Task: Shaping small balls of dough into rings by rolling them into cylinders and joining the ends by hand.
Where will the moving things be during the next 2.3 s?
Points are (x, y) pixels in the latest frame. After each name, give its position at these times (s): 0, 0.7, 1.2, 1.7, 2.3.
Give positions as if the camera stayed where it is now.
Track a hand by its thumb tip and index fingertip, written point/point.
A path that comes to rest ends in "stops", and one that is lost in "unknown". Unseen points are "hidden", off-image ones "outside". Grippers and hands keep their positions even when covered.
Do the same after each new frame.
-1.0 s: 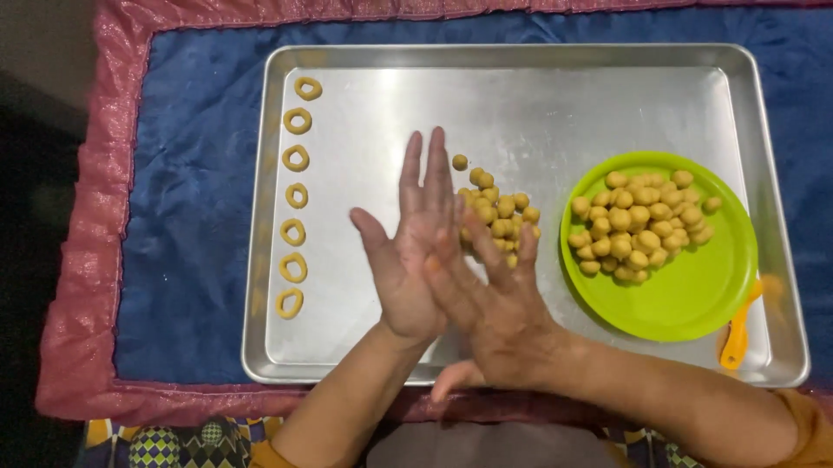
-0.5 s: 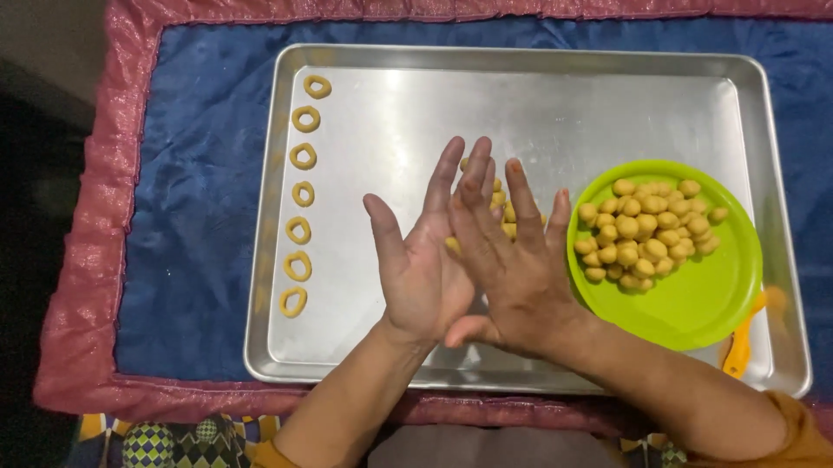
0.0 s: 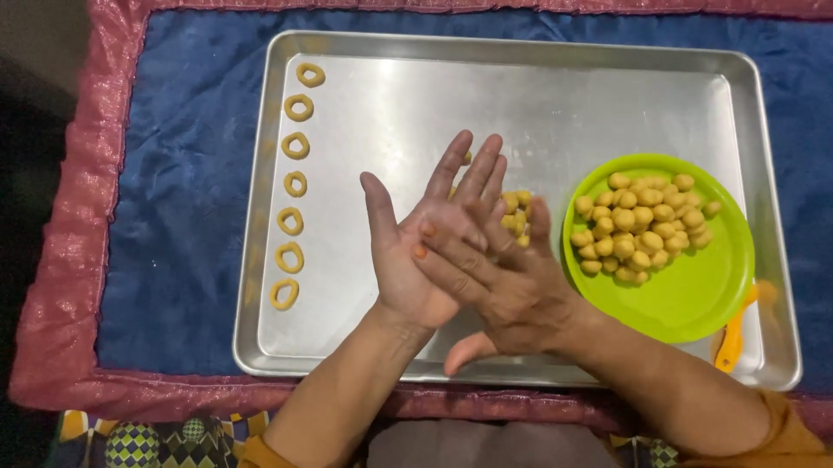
small piece of yellow dough: hidden hidden hidden (456, 225) (432, 225)
left hand: (360, 177)/(465, 135) (347, 174)/(460, 127) (358, 174)/(475, 134) (353, 173)/(484, 136) (362, 169)/(483, 136)
right hand: (438, 373)/(414, 250) (431, 360)/(413, 226) (440, 345)/(435, 213) (447, 317)/(463, 174) (424, 337)/(435, 206)

